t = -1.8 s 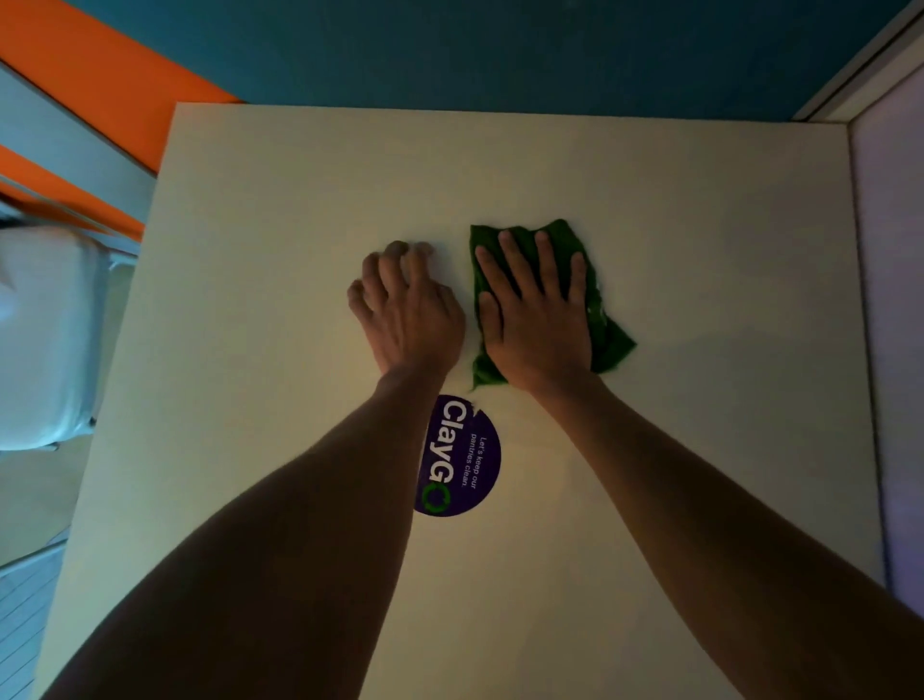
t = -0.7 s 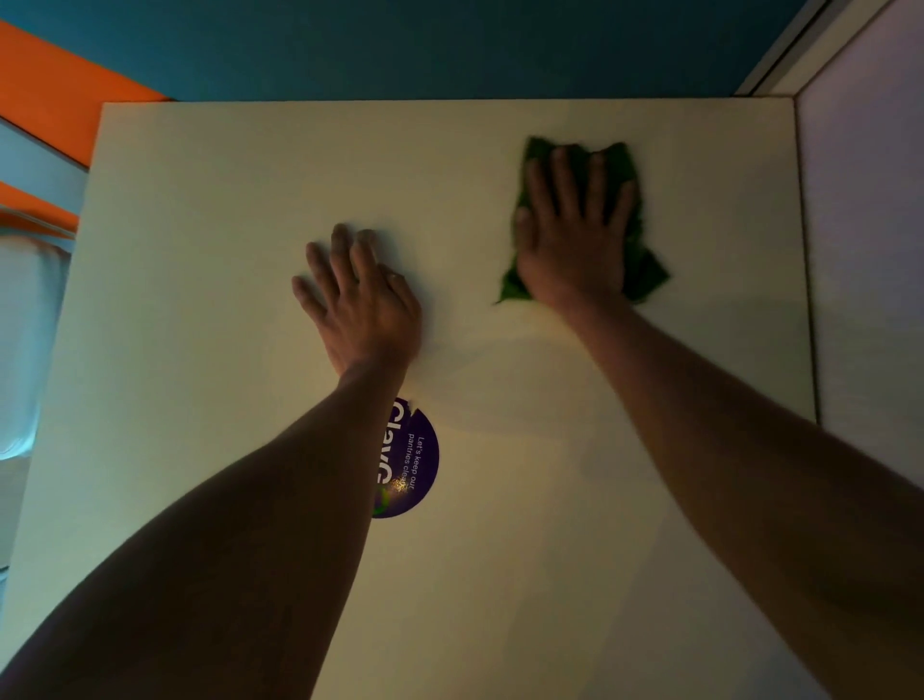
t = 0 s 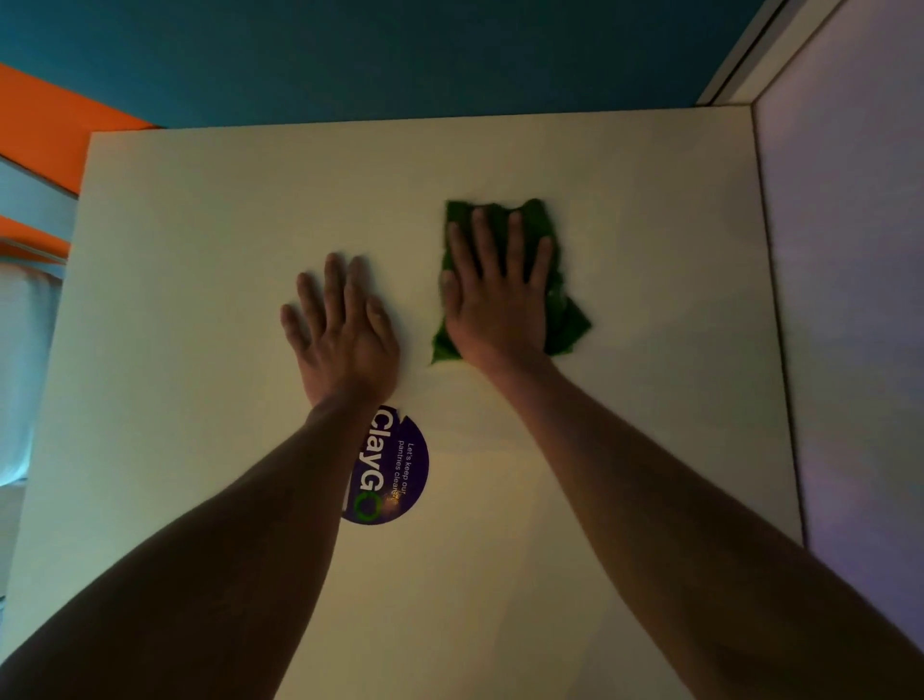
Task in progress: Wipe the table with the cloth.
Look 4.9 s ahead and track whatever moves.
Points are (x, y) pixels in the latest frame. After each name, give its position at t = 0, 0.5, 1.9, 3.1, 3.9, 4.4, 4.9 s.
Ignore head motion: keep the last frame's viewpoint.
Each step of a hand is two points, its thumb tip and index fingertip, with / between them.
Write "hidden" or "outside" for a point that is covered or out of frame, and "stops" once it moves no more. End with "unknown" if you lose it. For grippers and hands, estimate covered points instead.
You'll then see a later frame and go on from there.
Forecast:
green cloth: (504, 281) (668, 335) (550, 346) (475, 348) (532, 436) (544, 439) (536, 504)
left hand: (372, 302)/(347, 260) (375, 302)/(355, 264) (314, 346)/(289, 307) (311, 348)/(288, 309) (488, 376)/(486, 338) (515, 437)/(490, 372) (488, 494)/(489, 449)
right hand: (451, 269)/(466, 227) (617, 318)/(629, 275) (496, 332)/(518, 286) (422, 347)/(430, 299) (582, 403)/(608, 366) (568, 436)/(583, 428) (569, 490)/(576, 466)

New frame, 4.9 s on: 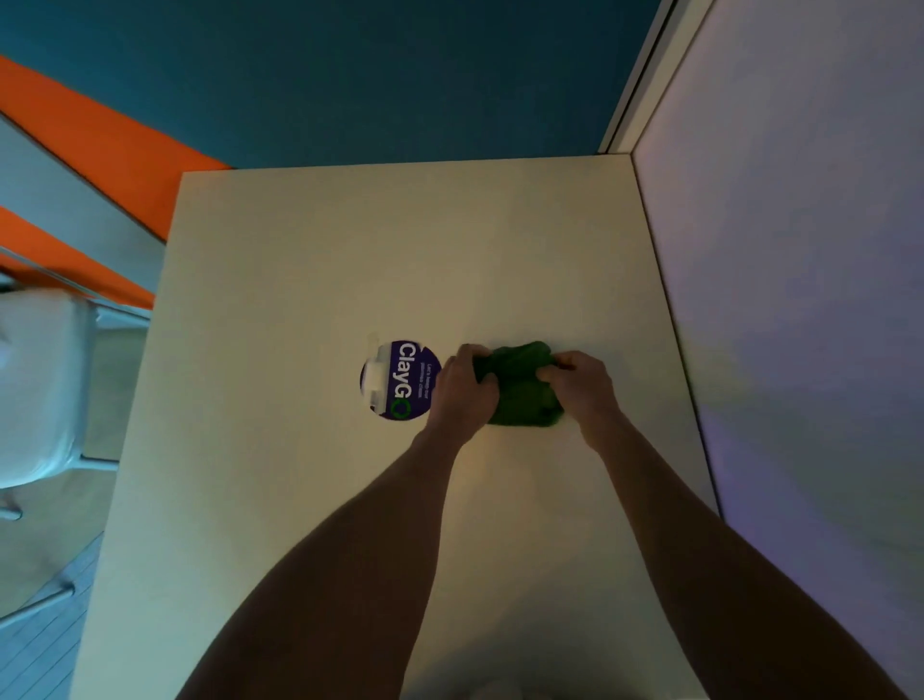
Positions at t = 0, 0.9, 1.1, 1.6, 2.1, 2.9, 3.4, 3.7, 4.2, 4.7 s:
green cloth: (520, 385) (405, 612) (330, 694) outside outside outside outside outside outside outside
left hand: (488, 377)/(486, 353) (355, 632)/(352, 583) outside/(268, 673) outside outside outside outside outside outside outside
right hand: (540, 370)/(543, 362) (416, 576)/(404, 549) (333, 657)/(322, 625) outside outside outside outside outside outside outside

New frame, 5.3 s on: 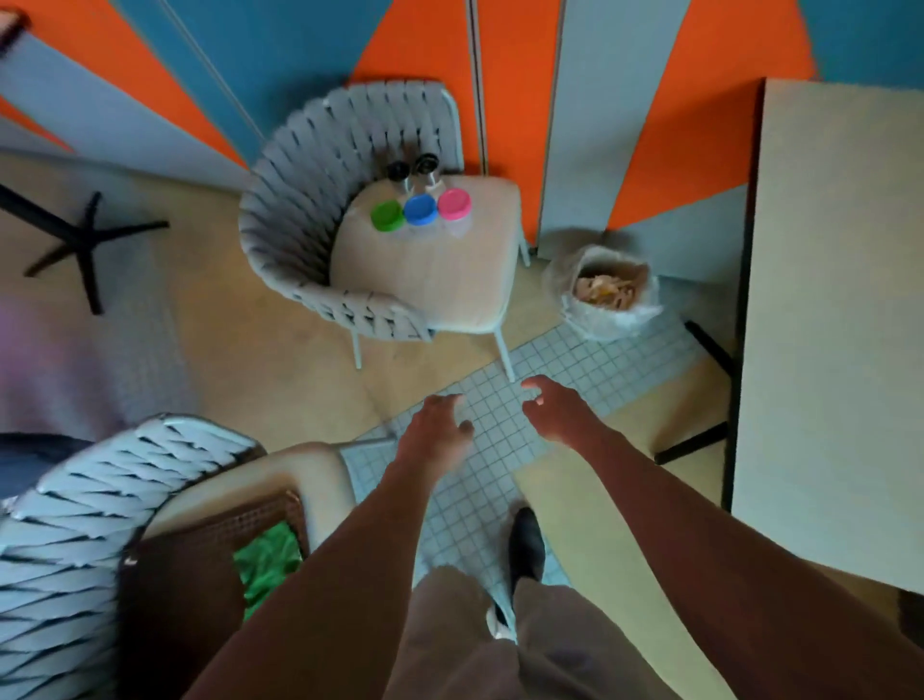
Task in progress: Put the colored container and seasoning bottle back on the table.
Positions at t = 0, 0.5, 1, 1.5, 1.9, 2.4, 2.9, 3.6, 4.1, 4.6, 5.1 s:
container set with green, blue and pink lids: (420, 214) (420, 214) (420, 214) (420, 214) (430, 203) (524, 179) (748, 192) outside outside outside outside
left hand: (468, 421)/(462, 394) (438, 267)/(426, 242) (388, 195)/(379, 187) (390, 210)/(376, 205) (396, 214)/(384, 197) (485, 170)/(472, 160) (691, 182)/(678, 163) outside outside outside outside
right hand: (527, 402)/(521, 383) (514, 257)/(513, 234) (455, 183)/(456, 172) (455, 207)/(461, 191) (468, 202)/(476, 192) (571, 194)/(589, 170) (817, 232)/(863, 211) outside outside outside outside

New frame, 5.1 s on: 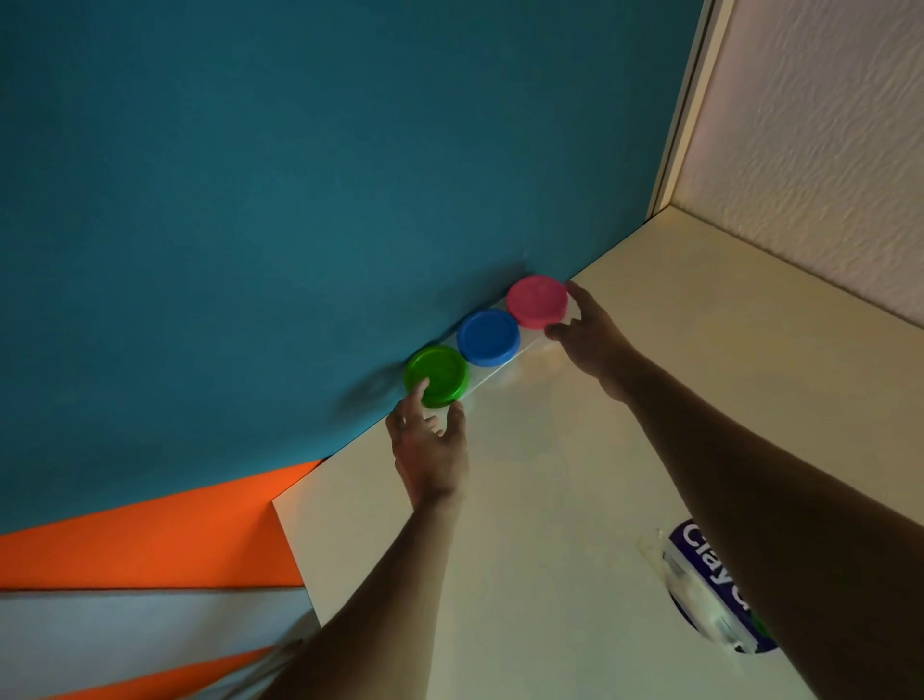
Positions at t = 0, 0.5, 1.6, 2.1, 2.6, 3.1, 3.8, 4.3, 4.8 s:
left hand: (458, 406)/(425, 377) (466, 577)/(442, 521) outside outside outside outside outside outside outside
right hand: (547, 329)/(563, 283) (573, 541)/(555, 500) outside outside outside outside outside outside outside

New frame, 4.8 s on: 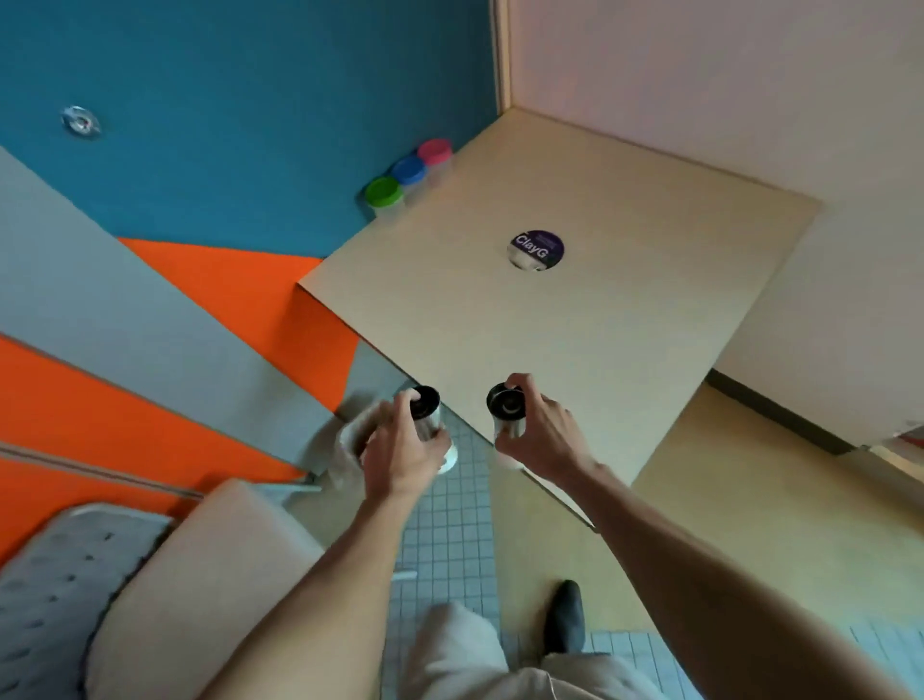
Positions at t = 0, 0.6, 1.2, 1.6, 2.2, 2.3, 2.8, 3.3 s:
seasoning bottle with black cap: (430, 424) (472, 321) (402, 248) (380, 216) (361, 202) (359, 199) stops
seasoning bottle with black cap: (508, 420) (557, 303) (502, 208) (477, 167) (468, 137) (466, 134) (458, 129) (456, 128)
left hand: (447, 429)/(421, 397) (486, 320)/(463, 291) (410, 242)/(385, 227) (391, 212)/(367, 200) (375, 203)/(349, 189) (373, 201)/(348, 187) (374, 200)/(349, 185) (381, 201)/(349, 180)
right hand: (504, 430)/(511, 389) (550, 308)/(556, 275) (496, 213)/(500, 184) (472, 176)/(474, 148) (462, 143)/(468, 118) (460, 137)/(466, 115) (451, 133)/(456, 112) (463, 137)/(454, 103)

